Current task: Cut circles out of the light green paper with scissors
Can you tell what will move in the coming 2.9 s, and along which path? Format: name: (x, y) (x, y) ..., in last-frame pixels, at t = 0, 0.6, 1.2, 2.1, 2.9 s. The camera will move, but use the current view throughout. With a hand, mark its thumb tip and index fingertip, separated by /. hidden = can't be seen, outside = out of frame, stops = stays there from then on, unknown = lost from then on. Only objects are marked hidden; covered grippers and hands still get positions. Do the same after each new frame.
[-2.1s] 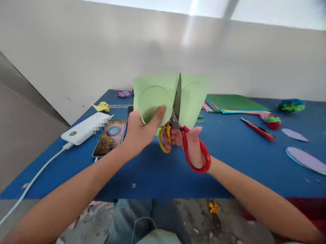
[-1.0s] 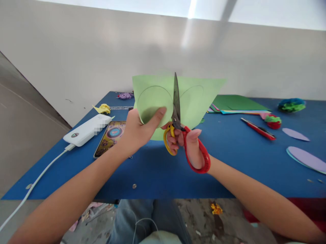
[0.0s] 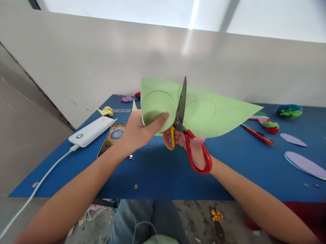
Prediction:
right hand: (201, 136)/(163, 129) (202, 135)/(164, 133) (202, 135)/(166, 135) (196, 134)/(172, 138) (193, 133)/(170, 136)

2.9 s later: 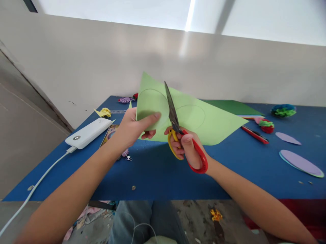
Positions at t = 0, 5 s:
light green paper sheet: (183, 113) (184, 124)
left hand: (164, 114)/(155, 123) (174, 122)/(164, 146)

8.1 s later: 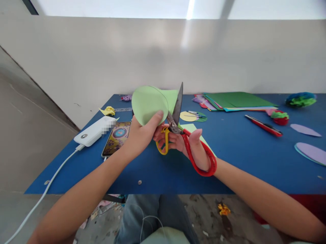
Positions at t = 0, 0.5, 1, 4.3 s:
light green paper circle: (150, 105) (155, 108) (156, 108) (160, 111)
left hand: (164, 112)/(158, 130) (169, 116)/(163, 135) (170, 117)/(164, 134) (172, 119)/(167, 133)

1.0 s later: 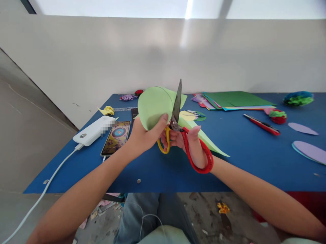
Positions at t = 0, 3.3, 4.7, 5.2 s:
light green paper sheet: (187, 124) (187, 123) (187, 124) (202, 135)
left hand: (168, 115)/(162, 133) (170, 117)/(165, 132) (170, 118)/(161, 133) (166, 117)/(156, 127)
right hand: (199, 123)/(165, 139) (194, 124)/(159, 136) (195, 123)/(165, 135) (192, 121)/(165, 133)

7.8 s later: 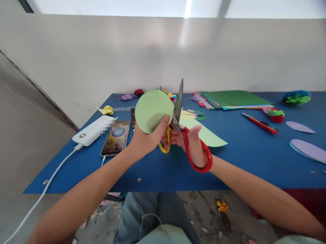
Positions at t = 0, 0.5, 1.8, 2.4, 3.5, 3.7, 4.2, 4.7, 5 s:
scissors with red and yellow handles: (175, 124) (176, 124) (220, 130) (202, 125) (213, 111) (210, 112) (207, 111) (214, 109) (211, 110)
light green paper circle: (154, 110) (154, 110) (164, 117) (187, 134) (206, 112) (205, 113) (202, 114) (206, 116) (206, 116)
left hand: (171, 116)/(165, 135) (170, 116)/(164, 132) (175, 132)/(169, 135) (190, 149)/(185, 151) (196, 122)/(190, 118) (197, 123)/(192, 117) (199, 123)/(194, 117) (180, 153)/(175, 133) (150, 161)/(163, 142)
right hand: (197, 124)/(164, 137) (197, 122)/(171, 136) (228, 137)/(197, 145) (190, 135)/(193, 128) (209, 113)/(211, 110) (207, 113)/(209, 111) (201, 114)/(204, 112) (211, 109)/(218, 106) (207, 111)/(212, 109)

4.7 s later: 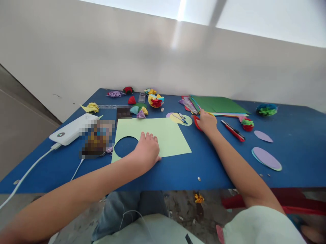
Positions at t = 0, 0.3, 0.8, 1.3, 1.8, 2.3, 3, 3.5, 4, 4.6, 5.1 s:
scissors with red and yellow handles: (197, 115) (194, 115) (195, 115) (216, 88) (167, 116) (160, 119) (155, 125) (153, 126) (152, 129) stops
light green paper sheet: (152, 136) (152, 136) (154, 131) (150, 101) (154, 138) (156, 139) (92, 84) (120, 103) (113, 107) (115, 110) (109, 110)
left hand: (158, 156)/(156, 136) (129, 163)/(144, 144) (143, 141)/(148, 141) (134, 101)/(139, 103) (147, 124)/(148, 123) (152, 127)/(152, 125) (111, 91)/(111, 91) (132, 106)/(134, 104) (142, 112)/(144, 114) (144, 115)/(147, 115) (144, 115)/(147, 115)
right hand: (193, 115)/(200, 112) (190, 116)/(195, 114) (189, 116)/(195, 113) (224, 83)/(201, 90) (154, 118)/(158, 119) (160, 120)/(153, 119) (161, 122)/(147, 126) (157, 126)/(149, 135) (157, 130)/(151, 140) (159, 125)/(149, 141) (161, 121)/(145, 137)

